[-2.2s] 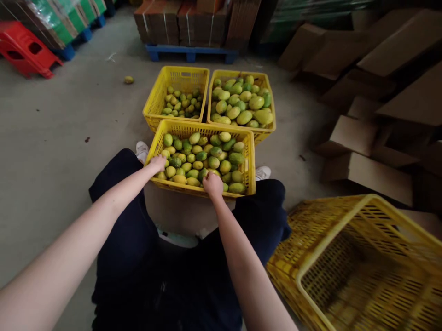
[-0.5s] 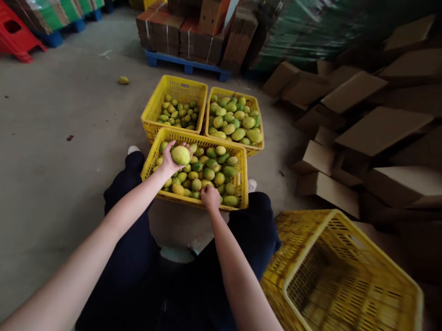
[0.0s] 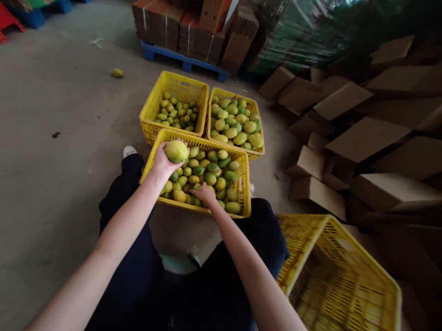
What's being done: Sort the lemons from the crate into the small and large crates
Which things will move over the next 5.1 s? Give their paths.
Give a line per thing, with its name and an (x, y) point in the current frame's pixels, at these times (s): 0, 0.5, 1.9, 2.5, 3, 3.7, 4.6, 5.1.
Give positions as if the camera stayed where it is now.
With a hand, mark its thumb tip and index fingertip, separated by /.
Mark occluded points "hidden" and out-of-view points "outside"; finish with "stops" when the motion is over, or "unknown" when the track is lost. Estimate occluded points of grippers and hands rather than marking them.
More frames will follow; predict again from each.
large round green lemon: (176, 151) (168, 147) (183, 206) (189, 172) (216, 141) (210, 146) (199, 141) (190, 137)
smaller yellow lemon with green patch: hidden hidden (213, 220) (228, 211) (249, 145) (227, 151) (215, 149) (222, 146)
left hand: (171, 143)/(176, 138) (160, 143)/(173, 137) (176, 193)/(190, 201) (186, 157)/(206, 165) (209, 129)/(229, 133) (212, 134)/(211, 138) (201, 128)/(205, 132) (188, 123)/(199, 121)

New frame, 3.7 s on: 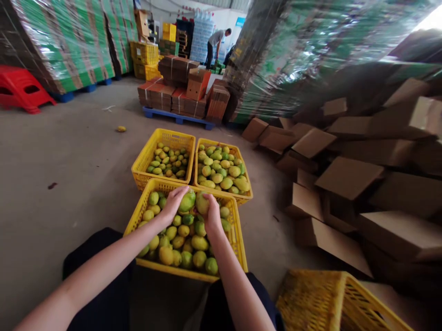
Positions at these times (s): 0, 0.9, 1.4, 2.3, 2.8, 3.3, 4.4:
large round green lemon: (186, 200) (174, 198) (167, 192) (170, 195) (171, 203) (188, 194) (206, 187)
smaller yellow lemon with green patch: (203, 204) (190, 203) (197, 200) (191, 193) (185, 189) (180, 186) (184, 182)
left hand: (188, 187)/(188, 191) (176, 185)/(178, 189) (166, 179)/(175, 177) (164, 183)/(176, 175) unknown
right hand: (202, 194)/(201, 197) (190, 192)/(189, 195) (199, 190)/(198, 191) (191, 190)/(194, 184) (167, 208)/(171, 187) (188, 188)/(185, 186) (198, 189)/(213, 184)

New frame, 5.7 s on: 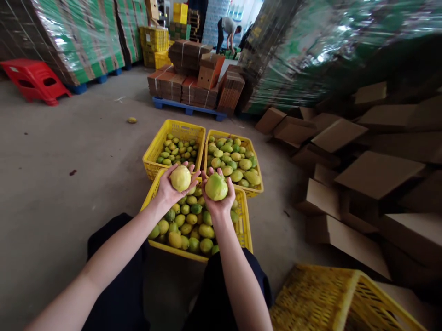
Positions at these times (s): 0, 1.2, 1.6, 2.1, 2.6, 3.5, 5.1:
large round green lemon: (216, 188) (218, 194) (215, 191) (222, 189) (214, 185) (233, 186) (224, 157)
smaller yellow lemon with green patch: (180, 178) (182, 185) (181, 180) (181, 181) (189, 177) (201, 184) hidden
left hand: (178, 164)/(185, 162) (183, 166)/(184, 173) (177, 168)/(186, 157) (178, 170)/(188, 160) (181, 172)/(189, 167) (201, 178)/(210, 187) (192, 169)/(195, 173)
right hand: (227, 176)/(215, 169) (230, 181)/(221, 177) (230, 180)/(219, 169) (235, 181)/(227, 169) (222, 183)/(216, 177) (242, 179)/(233, 173) (229, 158)/(228, 161)

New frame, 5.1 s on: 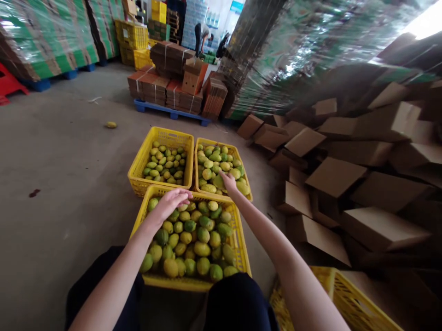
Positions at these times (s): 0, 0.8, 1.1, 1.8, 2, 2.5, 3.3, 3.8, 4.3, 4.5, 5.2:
smaller yellow lemon with green patch: hidden hidden hidden (173, 192) (166, 193) (175, 190) (193, 205) (195, 202) (196, 204) (195, 204) (193, 202)
large oval green-yellow lemon: hidden hidden hidden hidden (202, 206) (214, 194) (222, 207) (220, 202) (220, 210) (220, 209) (213, 209)
left hand: (190, 194)/(192, 196) (187, 202)/(188, 204) (183, 202)/(182, 203) (185, 201)/(177, 190) (179, 202)/(170, 191) (177, 192)/(181, 186) (201, 222)/(193, 193) (203, 218)/(196, 190) (203, 220)/(199, 194) (202, 220)/(198, 194) (188, 186)/(200, 207)
right hand: (221, 171)/(220, 173) (207, 213)/(202, 206) (207, 212)/(202, 205) (200, 214)/(204, 209) (196, 207)/(204, 205) (213, 192)/(211, 193) (220, 222)/(222, 199) (213, 212)/(229, 196) (209, 214)/(227, 200) (210, 212)/(226, 199) (222, 198)/(207, 204)

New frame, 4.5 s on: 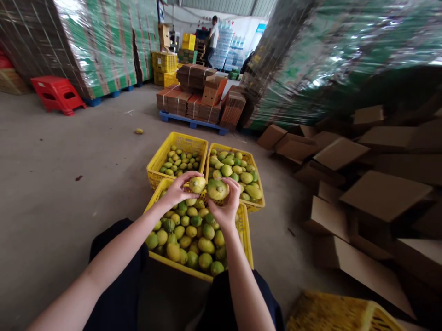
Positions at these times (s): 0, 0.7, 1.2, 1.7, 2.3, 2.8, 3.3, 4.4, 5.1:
smaller yellow lemon with green patch: (197, 184) (196, 185) (196, 175) (197, 179) (199, 177) (195, 172) (203, 178) (202, 187) (188, 193)
large oval green-yellow lemon: (218, 189) (213, 192) (221, 183) (216, 182) (218, 180) (213, 179) (219, 188) (220, 192) (219, 194)
left hand: (201, 198)/(200, 177) (192, 170)/(202, 191) (201, 186)/(195, 167) (201, 190)/(199, 169) (193, 175)/(195, 171) (196, 178)/(195, 170) (196, 178)/(197, 178) (196, 185)/(202, 178) (186, 178)/(193, 182)
right hand: (209, 194)/(222, 180) (221, 182)/(208, 189) (209, 188)/(231, 181) (210, 191)/(227, 175) (225, 186)/(225, 180) (221, 186)/(221, 178) (224, 183)/(223, 184) (226, 183)/(222, 185) (226, 182)/(215, 184)

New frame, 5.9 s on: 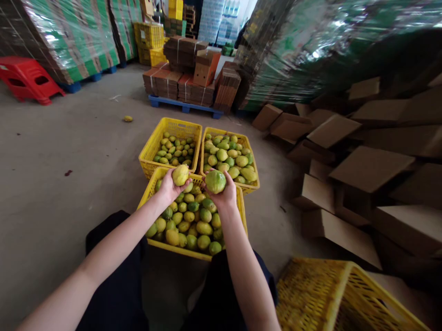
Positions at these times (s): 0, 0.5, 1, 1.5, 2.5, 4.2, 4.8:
smaller yellow lemon with green patch: (181, 175) (180, 172) (177, 179) (183, 175) (197, 195) hidden hidden
large oval green-yellow lemon: (215, 181) (217, 181) (226, 190) (217, 182) (224, 183) (238, 159) (232, 161)
left hand: (176, 169)/(187, 165) (175, 168)/(189, 170) (180, 162)/(183, 170) (179, 167)/(188, 160) (198, 187)/(204, 191) (186, 199)/(178, 194) (182, 200)/(180, 198)
right hand: (222, 169)/(213, 169) (222, 170)/(213, 173) (237, 173)/(224, 176) (224, 175)/(221, 170) (231, 177)/(230, 171) (239, 158)/(241, 158) (200, 200)/(207, 199)

